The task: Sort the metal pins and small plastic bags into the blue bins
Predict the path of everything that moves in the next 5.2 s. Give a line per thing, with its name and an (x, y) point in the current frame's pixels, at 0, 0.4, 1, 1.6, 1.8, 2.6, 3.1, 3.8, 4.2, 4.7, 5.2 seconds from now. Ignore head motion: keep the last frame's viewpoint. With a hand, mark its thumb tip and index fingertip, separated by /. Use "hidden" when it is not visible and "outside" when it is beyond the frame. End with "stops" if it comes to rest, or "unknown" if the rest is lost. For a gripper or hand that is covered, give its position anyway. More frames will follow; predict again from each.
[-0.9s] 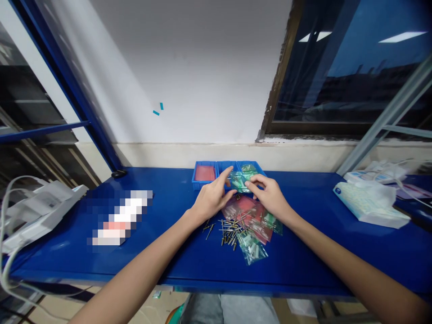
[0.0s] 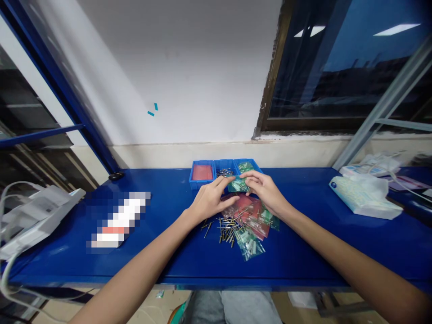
green plastic bag of small parts: (238, 185) (238, 182) (249, 167) stops
left hand: (236, 195)/(236, 179) (228, 187)/(234, 176) (244, 166)/(248, 162) (243, 167)/(244, 165) (241, 164)/(244, 162) (223, 193)/(225, 193) (224, 196)/(226, 196) (225, 196)/(225, 197) (226, 188)/(226, 190) (231, 192)/(232, 190) (232, 193)/(229, 193)
right hand: (243, 181)/(240, 179) (245, 177)/(239, 175) (252, 162)/(252, 161) (251, 165)/(248, 164) (254, 164)/(250, 163) (236, 197)/(230, 198) (239, 194)/(233, 197) (238, 193)/(231, 196) (236, 192)/(233, 195) (237, 193)/(238, 196) (237, 193)/(236, 198)

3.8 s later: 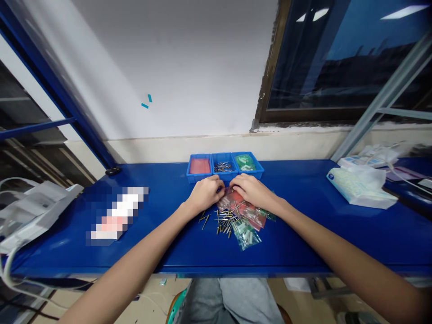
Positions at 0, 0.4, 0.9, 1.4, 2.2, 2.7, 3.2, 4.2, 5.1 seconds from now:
metal pin: hidden (228, 183) (233, 183) (231, 182) (228, 180) (227, 184) (229, 181) (224, 171) hidden
left hand: (223, 189)/(223, 190) (224, 181)/(224, 183) (228, 185)/(230, 183) (229, 185)/(227, 186) (227, 180)/(229, 178) (225, 185)/(226, 184) (227, 185)/(230, 183) (224, 174)/(219, 172) (226, 189)/(227, 188)
right hand: (236, 186)/(229, 189) (234, 185)/(231, 187) (234, 185)/(235, 189) (234, 186)/(234, 190) (230, 184)/(228, 188) (230, 184)/(229, 188) (232, 181)/(231, 184) (231, 172)/(228, 175) (241, 189)/(237, 188)

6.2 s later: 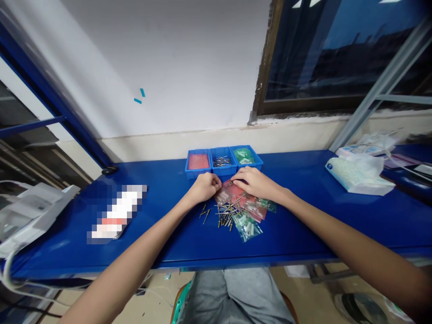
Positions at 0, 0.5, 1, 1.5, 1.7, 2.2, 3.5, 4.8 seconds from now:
red plastic bag of small parts: (225, 192) (223, 184) (223, 172) (225, 168) (228, 172) (232, 167) (234, 165) (237, 162)
left hand: (219, 187)/(221, 187) (217, 176)/(219, 176) (215, 166)/(217, 167) (216, 160)/(216, 161) (219, 164)/(222, 163) (217, 175)/(229, 163) (226, 170)/(227, 161) (211, 162)/(211, 164)
right hand: (235, 181)/(230, 184) (235, 181)/(229, 181) (235, 179)/(231, 183) (231, 173)/(233, 164) (230, 174)/(232, 172) (234, 168)/(231, 164) (238, 163)/(235, 150) (238, 163)/(241, 161)

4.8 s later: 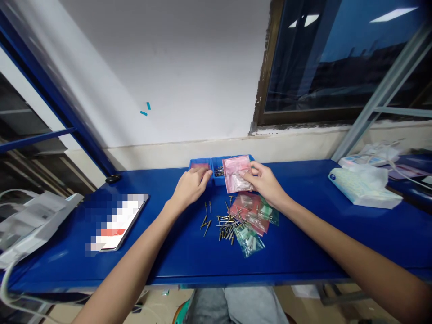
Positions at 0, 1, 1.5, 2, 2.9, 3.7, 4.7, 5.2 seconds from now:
red plastic bag of small parts: (238, 174) (227, 151) (221, 146) (218, 148) (195, 156) (196, 168) (200, 168) (200, 168)
left hand: (212, 172)/(212, 174) (199, 171)/(203, 170) unknown
right hand: (239, 174)/(242, 171) (230, 159)/(232, 154) (225, 154)/(224, 151) (222, 155)/(221, 153) (203, 158)/(204, 150) (201, 176)/(204, 168) (229, 167)/(229, 162) (241, 177)/(236, 175)

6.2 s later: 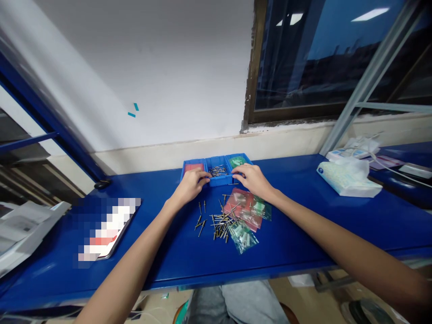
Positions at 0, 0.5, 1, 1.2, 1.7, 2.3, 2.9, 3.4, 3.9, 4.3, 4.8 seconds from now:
metal pin: (235, 184) (235, 185) (234, 186) (233, 185) (229, 185) (224, 183) stops
left hand: (208, 178)/(212, 178) (212, 175)/(215, 173) (210, 176)/(214, 173) (210, 173)/(214, 171) (210, 181)/(215, 179) (221, 190)/(221, 189) (219, 183)/(223, 181) (219, 185)/(222, 185) (220, 185)/(224, 183) (221, 182)/(221, 179) (221, 184)/(223, 184)
right hand: (234, 175)/(229, 175) (233, 184)/(233, 187) (238, 187)/(238, 190) (239, 188)/(238, 190) (234, 186)/(234, 189) (229, 183)/(224, 185) (224, 187)/(227, 192) (223, 179)/(226, 188) (225, 184)/(224, 188) (224, 187)/(223, 190) (226, 183)/(224, 191)

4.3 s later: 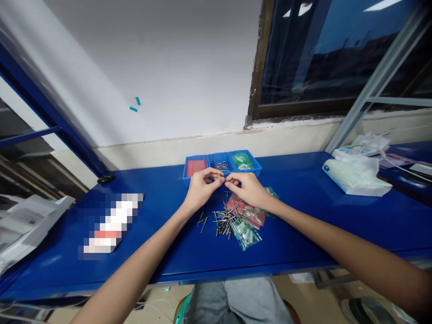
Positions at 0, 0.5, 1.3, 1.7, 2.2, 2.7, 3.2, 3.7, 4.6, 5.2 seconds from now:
metal pin: (228, 192) (228, 192) (228, 192) (228, 192) (228, 192) (228, 192) (228, 192) (226, 185) (224, 180) (224, 181)
left hand: (224, 179)/(224, 176) (224, 181)/(226, 181) (208, 172)/(208, 169) (212, 175)/(214, 174) (212, 175)/(214, 173) (212, 175)/(215, 171) (218, 183)/(223, 181) (223, 187)/(223, 188) (221, 182)/(223, 180) (225, 182)/(223, 183)
right hand: (227, 184)/(226, 187) (229, 180)/(227, 188) (232, 164)/(231, 165) (237, 172)/(233, 171) (237, 171)/(232, 172) (237, 174)/(233, 173) (230, 189)/(232, 195) (229, 182)/(228, 187) (228, 180)/(227, 184) (226, 183)/(224, 184)

